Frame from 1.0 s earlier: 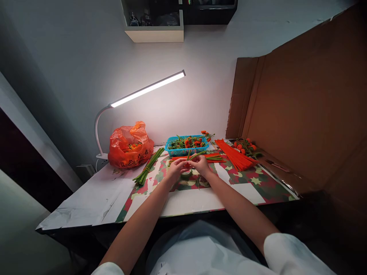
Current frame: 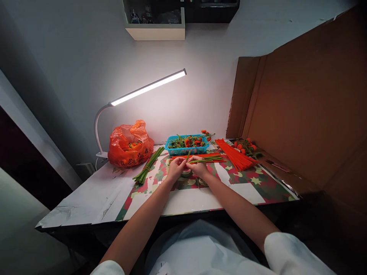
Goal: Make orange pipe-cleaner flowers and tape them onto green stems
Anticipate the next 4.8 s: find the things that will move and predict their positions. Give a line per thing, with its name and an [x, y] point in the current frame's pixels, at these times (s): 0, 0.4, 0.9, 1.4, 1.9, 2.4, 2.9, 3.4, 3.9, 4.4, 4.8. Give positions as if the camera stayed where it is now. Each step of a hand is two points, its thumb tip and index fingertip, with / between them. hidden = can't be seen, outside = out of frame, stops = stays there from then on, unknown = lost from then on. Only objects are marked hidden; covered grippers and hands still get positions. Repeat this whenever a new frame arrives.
left hand: [189, 160]/[186, 161] [187, 158]/[184, 161] [188, 160]/[186, 156] [187, 158]/[186, 158] [188, 159]/[186, 156] [190, 161]/[188, 157] [188, 160]/[187, 158] [187, 159]/[187, 157] [191, 166]/[194, 164] [190, 161]/[189, 160] [188, 160]/[185, 159]

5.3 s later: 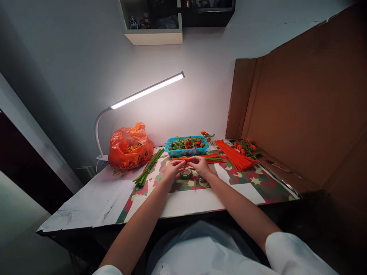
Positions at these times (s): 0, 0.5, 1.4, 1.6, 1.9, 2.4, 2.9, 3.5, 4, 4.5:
left hand: [186, 162]/[185, 162] [186, 160]/[183, 160] [185, 160]/[179, 158] [186, 160]/[180, 158] [186, 160]/[182, 159] [186, 161]/[182, 158] [187, 161]/[184, 160] stops

